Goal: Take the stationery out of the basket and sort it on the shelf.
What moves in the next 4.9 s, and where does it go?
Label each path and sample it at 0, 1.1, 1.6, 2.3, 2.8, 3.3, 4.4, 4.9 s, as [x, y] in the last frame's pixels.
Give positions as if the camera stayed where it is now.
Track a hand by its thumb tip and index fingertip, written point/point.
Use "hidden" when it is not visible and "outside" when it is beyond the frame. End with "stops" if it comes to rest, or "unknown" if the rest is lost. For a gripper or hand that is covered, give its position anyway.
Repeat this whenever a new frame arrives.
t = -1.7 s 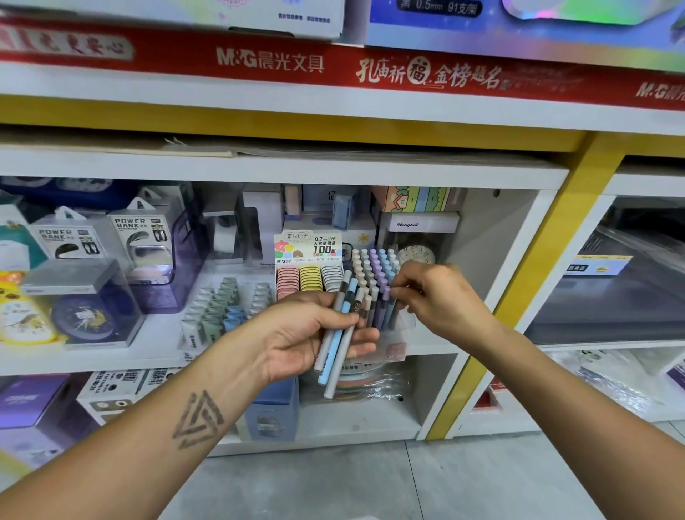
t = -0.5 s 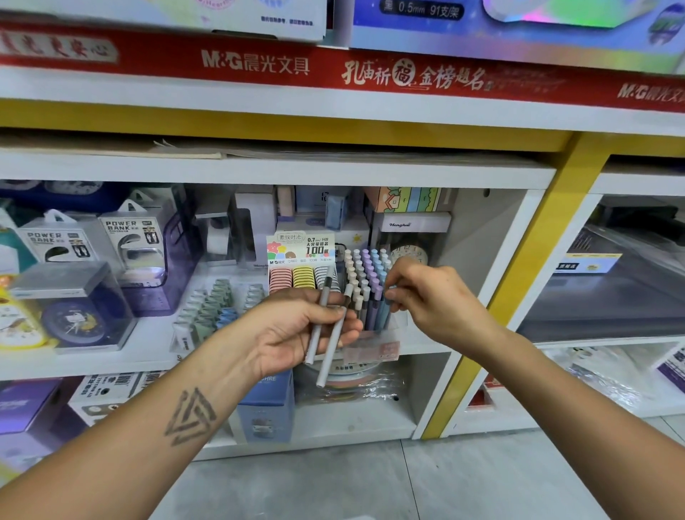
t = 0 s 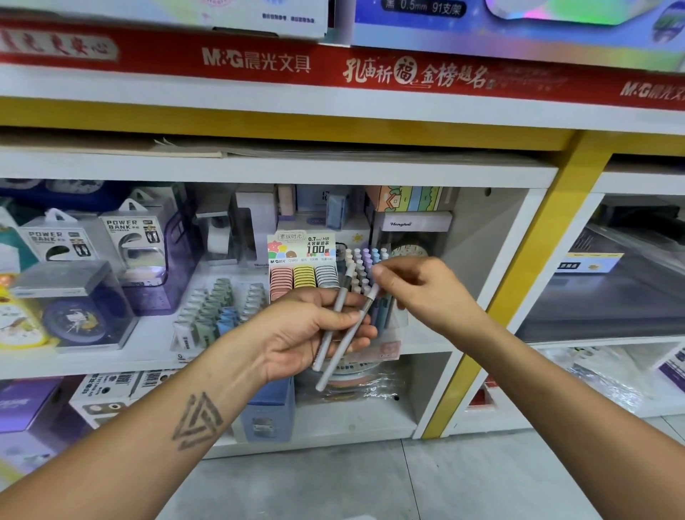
grey pen: [348, 337] [404, 291] [392, 311] hidden hidden hidden hidden hidden
grey pen: [331, 326] [333, 325] [336, 327] [377, 280] [374, 306] [369, 312] hidden hidden
left hand: [362, 327]/[371, 309] [350, 307]/[366, 312] [346, 314]/[365, 311] [355, 297]/[362, 289] [332, 316]/[362, 284] [330, 318]/[361, 285] outside outside
right hand: [372, 273]/[369, 286] [423, 239]/[430, 242] [390, 286]/[402, 291] [406, 251]/[403, 245] [380, 291]/[379, 280] [378, 296]/[368, 289] outside outside

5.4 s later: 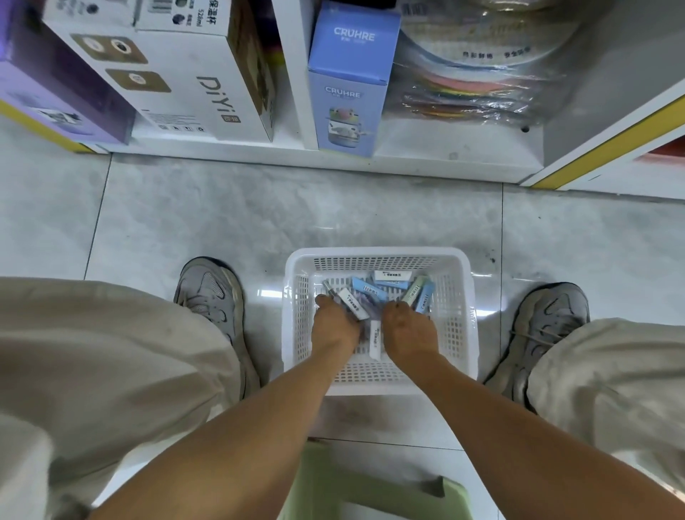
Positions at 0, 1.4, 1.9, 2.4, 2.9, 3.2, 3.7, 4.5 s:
purple pen: [369, 307] [366, 293] [419, 243] [597, 81] outside hidden outside outside
white eraser: [375, 339] [362, 345] [432, 403] hidden hidden hidden hidden hidden
white eraser: [352, 303] [352, 305] [400, 250] [535, 98] outside hidden hidden hidden
left hand: [347, 310]/[332, 303] [386, 307]/[382, 311] [461, 273]/[431, 277] [619, 177]/[571, 186] outside unknown
right hand: [392, 323]/[390, 306] [374, 335]/[364, 315] [432, 246]/[430, 256] [559, 132]/[540, 150] unknown

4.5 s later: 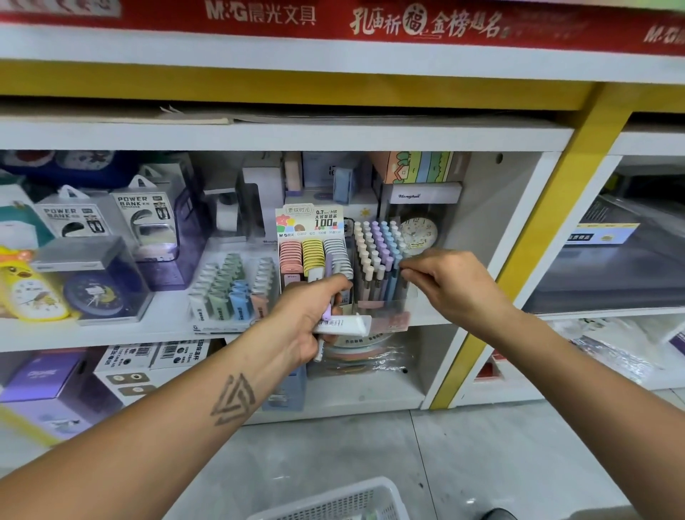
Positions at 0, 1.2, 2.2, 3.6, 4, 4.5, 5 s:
grey pen: hidden [173, 276] [139, 292] [136, 279] [244, 282] [392, 265] [403, 279]
purple pen: [327, 300] [160, 258] [121, 275] [123, 279] [230, 278] [329, 274] [341, 288]
white eraser: [344, 324] [248, 262] [217, 265] [196, 260] hidden hidden hidden
white eraser: hidden hidden hidden [89, 262] [202, 260] [304, 286] [313, 280]
blue eraser: hidden hidden hidden [114, 289] [219, 277] [317, 287] [327, 291]
left hand: [353, 286]/[343, 290] [175, 255]/[181, 251] [138, 272]/[149, 271] [141, 277]/[149, 272] [248, 270]/[257, 269] [328, 278]/[343, 273] [345, 292]/[354, 287]
right hand: [403, 267]/[401, 264] [266, 259]/[265, 247] [235, 254]/[217, 246] [189, 239]/[188, 242] [258, 230]/[259, 226] [405, 213]/[404, 209] [410, 254]/[410, 254]

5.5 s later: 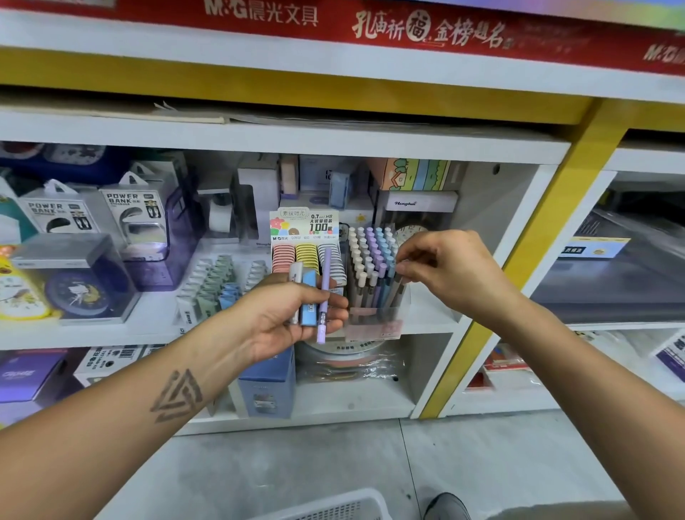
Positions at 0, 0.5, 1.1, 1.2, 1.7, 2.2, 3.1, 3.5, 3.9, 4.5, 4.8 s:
purple pen: [324, 296] [326, 295] [336, 292] [339, 285] [347, 249] [383, 283] [382, 291] [389, 295] [379, 297] hidden hidden
white eraser: [295, 287] [296, 289] [302, 287] [302, 285] [275, 270] [279, 276] [285, 287] [287, 287] [285, 287] [204, 285] [163, 284]
blue eraser: [309, 297] [309, 296] [317, 295] [317, 291] [285, 290] [295, 303] [318, 292] [320, 294] [326, 292] [260, 247] [240, 260]
left hand: [329, 300]/[338, 298] [332, 301]/[337, 297] [342, 297]/[347, 289] [342, 291]/[346, 282] [309, 272]/[313, 272] [312, 292]/[313, 281] [318, 297]/[327, 284] [320, 299]/[323, 283] [324, 297]/[327, 283] [195, 261]/[190, 262] [172, 277]/[178, 273]
right hand: [399, 266]/[397, 264] [397, 272]/[389, 269] [381, 270]/[380, 269] [360, 268]/[373, 267] [400, 232]/[388, 227] [393, 258]/[392, 262] [386, 271]/[379, 271] [421, 267]/[406, 275] [374, 274]/[377, 274] [274, 235]/[265, 225] [254, 246]/[245, 239]

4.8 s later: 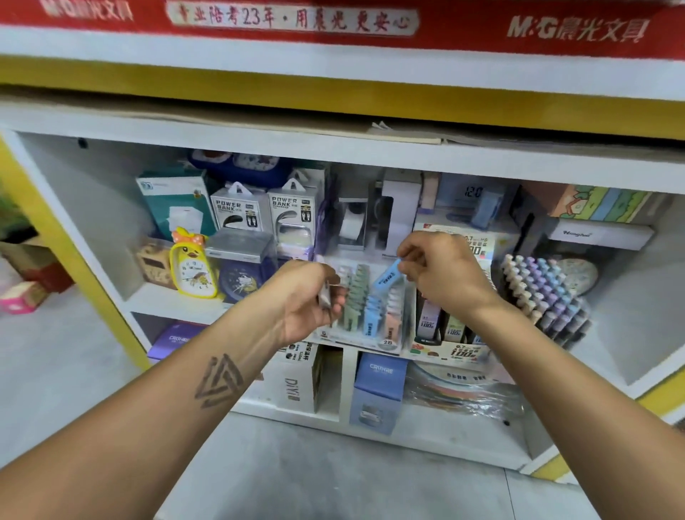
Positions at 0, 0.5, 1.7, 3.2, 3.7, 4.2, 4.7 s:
white eraser: [325, 292] [322, 299] [360, 251] hidden hidden hidden hidden
blue eraser: [390, 276] [373, 295] hidden hidden hidden hidden hidden
left hand: [332, 285]/[341, 283] [326, 288]/[338, 288] [322, 295]/[328, 273] [344, 334]/[359, 312] outside outside outside
right hand: [405, 263]/[398, 256] [380, 281]/[375, 281] [379, 244]/[370, 233] [388, 296]/[372, 290] outside outside outside

